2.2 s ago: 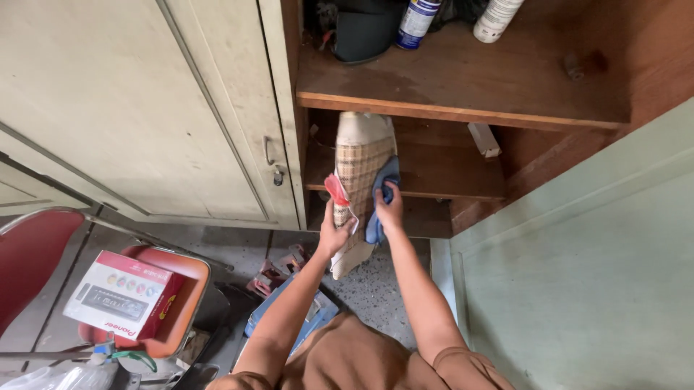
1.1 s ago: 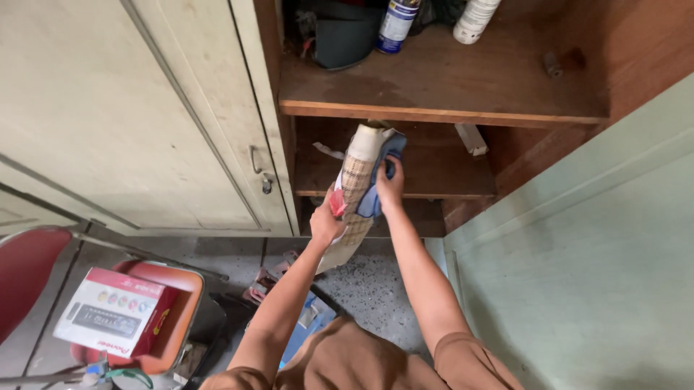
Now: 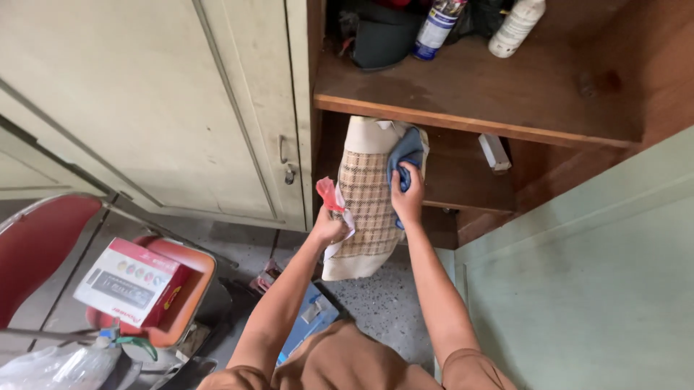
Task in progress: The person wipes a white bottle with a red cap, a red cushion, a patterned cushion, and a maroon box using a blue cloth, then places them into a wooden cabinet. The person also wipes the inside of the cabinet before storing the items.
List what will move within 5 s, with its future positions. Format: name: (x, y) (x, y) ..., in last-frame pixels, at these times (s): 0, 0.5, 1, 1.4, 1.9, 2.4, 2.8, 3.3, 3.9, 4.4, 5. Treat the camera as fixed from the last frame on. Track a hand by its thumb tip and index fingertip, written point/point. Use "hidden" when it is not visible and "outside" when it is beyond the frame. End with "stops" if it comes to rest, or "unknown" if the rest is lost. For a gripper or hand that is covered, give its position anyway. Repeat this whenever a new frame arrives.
beige plaid folded cushion: (369, 198) (374, 202) (374, 208) (379, 206) (379, 199) (360, 205) (354, 202) (379, 209) (378, 204) (372, 196) (380, 200)
blue cloth: (407, 160) (396, 168) (418, 229) (420, 205) (403, 191) (381, 210) (373, 205) (394, 180) (399, 182) (386, 184) (430, 172)
left hand: (352, 229)/(352, 209) (353, 233)/(347, 206) (340, 226)/(334, 196) (340, 211)/(334, 186) (402, 211)/(391, 182) (371, 205)/(344, 177) (361, 202)/(344, 172) (366, 210)/(355, 191) (370, 208)/(359, 192) (371, 189)/(368, 165) (343, 177)/(338, 164)
right hand: (396, 170)/(401, 162) (389, 183)/(392, 174) (409, 210)/(426, 199) (404, 195)/(429, 182) (390, 183)/(413, 171) (370, 191)/(391, 184) (361, 189)/(369, 181) (384, 181)/(387, 173) (404, 192)/(403, 183) (370, 197)/(385, 191) (418, 197)/(428, 185)

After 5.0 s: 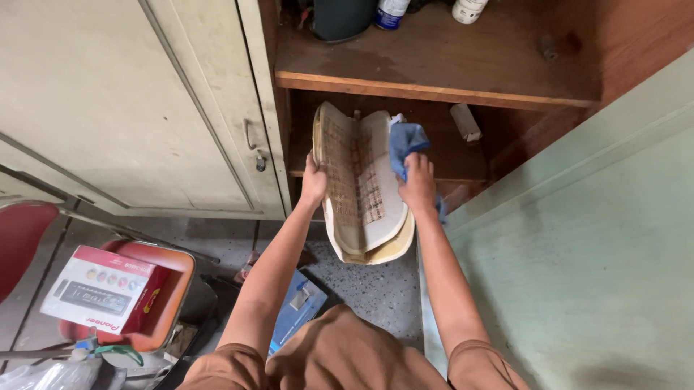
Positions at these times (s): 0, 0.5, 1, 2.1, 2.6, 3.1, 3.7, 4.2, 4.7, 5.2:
beige plaid folded cushion: (361, 184) (364, 187) (366, 188) (384, 197) (371, 195) (370, 197) (384, 177) (380, 125) (371, 108) (372, 119)
blue cloth: (409, 152) (398, 179) (347, 173) (417, 235) (406, 243) (387, 248) (398, 243) (392, 189) (388, 166) (392, 178)
left hand: (321, 164)/(316, 151) (321, 164)/(311, 151) (326, 168)/(319, 154) (367, 170)/(363, 145) (395, 211)/(405, 198) (309, 222)/(291, 231) (333, 193)/(314, 169) (337, 133)/(322, 117) (327, 109)/(319, 103) (330, 117)/(321, 112)
right hand: (399, 178)/(408, 165) (392, 175)/(385, 166) (336, 165)/(338, 159) (432, 187)/(415, 205) (401, 186)/(401, 193) (395, 201)/(393, 210) (412, 201)/(407, 212) (399, 148)/(399, 156) (392, 129)/(392, 138) (391, 138)/(388, 154)

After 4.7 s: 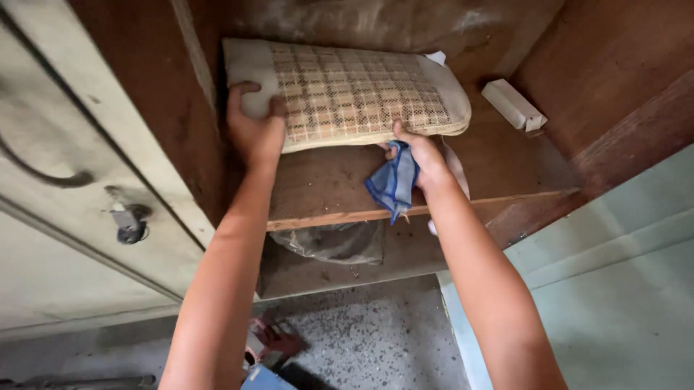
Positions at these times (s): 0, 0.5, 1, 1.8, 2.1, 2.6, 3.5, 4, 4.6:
beige plaid folded cushion: (349, 95) (353, 112) (353, 117) (367, 114) stops
blue cloth: (394, 182) (407, 200) (439, 223) (370, 372) outside outside hidden hidden outside
left hand: (273, 93)/(257, 82) (282, 111)/(265, 103) (293, 136)/(274, 111) (284, 385)/(278, 335) outside outside unknown
right hand: (391, 118)/(393, 134) (397, 126)/(394, 159) (406, 163)/(409, 169) (359, 331)/(364, 282) outside outside unknown

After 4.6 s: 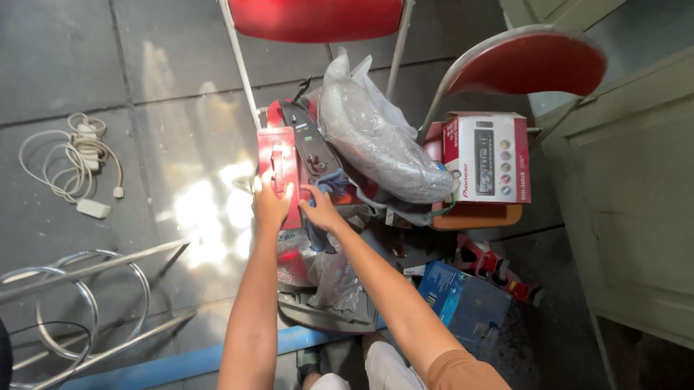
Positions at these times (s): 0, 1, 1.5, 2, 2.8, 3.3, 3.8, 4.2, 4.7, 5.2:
blue cloth: (323, 206) (341, 257) (429, 376) outside outside outside outside outside outside outside
maroon box with handle: (279, 177) (302, 211) (474, 321) outside outside outside outside outside outside outside
left hand: (292, 183)/(271, 171) (304, 209)/(297, 208) (482, 338)/(466, 321) outside outside outside outside outside outside outside
right hand: (298, 200)/(299, 185) (326, 229)/(328, 215) (471, 337)/(461, 316) outside outside outside outside outside outside outside

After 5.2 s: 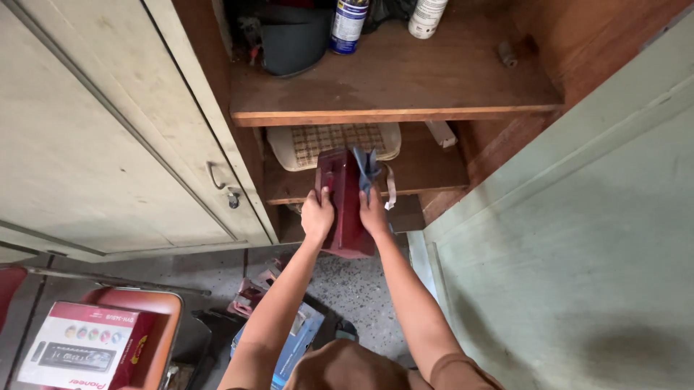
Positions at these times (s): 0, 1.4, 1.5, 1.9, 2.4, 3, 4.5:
blue cloth: (367, 171) (348, 190) (341, 182) (357, 178) (354, 162) (365, 150) (382, 208)
left hand: (326, 188)/(320, 193) (326, 180)/(322, 185) (325, 183)/(323, 187) (325, 181)/(323, 191) (332, 176)/(325, 184) (350, 180)/(335, 177) (355, 182)/(340, 168)
right hand: (361, 188)/(365, 182) (354, 213)/(351, 197) (350, 207)/(348, 188) (357, 197)/(359, 187) (356, 181)/(358, 170) (361, 168)/(365, 148) (379, 204)/(377, 190)

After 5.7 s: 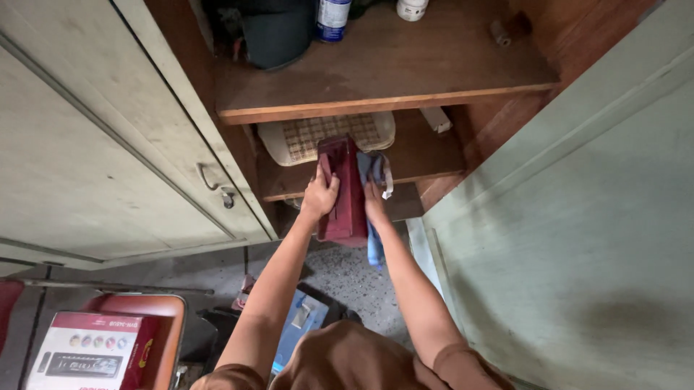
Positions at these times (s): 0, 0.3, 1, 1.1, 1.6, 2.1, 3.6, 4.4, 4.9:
blue cloth: (372, 190) (352, 182) (341, 190) (344, 193) (348, 181) (377, 148) (380, 142) (404, 149) (340, 184)
maroon box with handle: (342, 191) (340, 191) (342, 187) (342, 186) (331, 191) (341, 168) (342, 171) (346, 160) (345, 156)
left hand: (337, 176)/(321, 166) (336, 174)/(320, 164) (337, 187)/(322, 171) (333, 192)/(325, 170) (335, 184)/(309, 160) (352, 161)/(314, 155) (317, 193)/(295, 152) (331, 165)/(306, 130) (331, 159)/(306, 127)
right hand: (366, 178)/(366, 174) (354, 189)/(353, 171) (331, 218)/(343, 186) (336, 222)/(348, 191) (357, 202)/(348, 181) (373, 166)/(374, 146) (380, 182)/(369, 137) (398, 157)/(425, 143) (334, 186)/(332, 173)

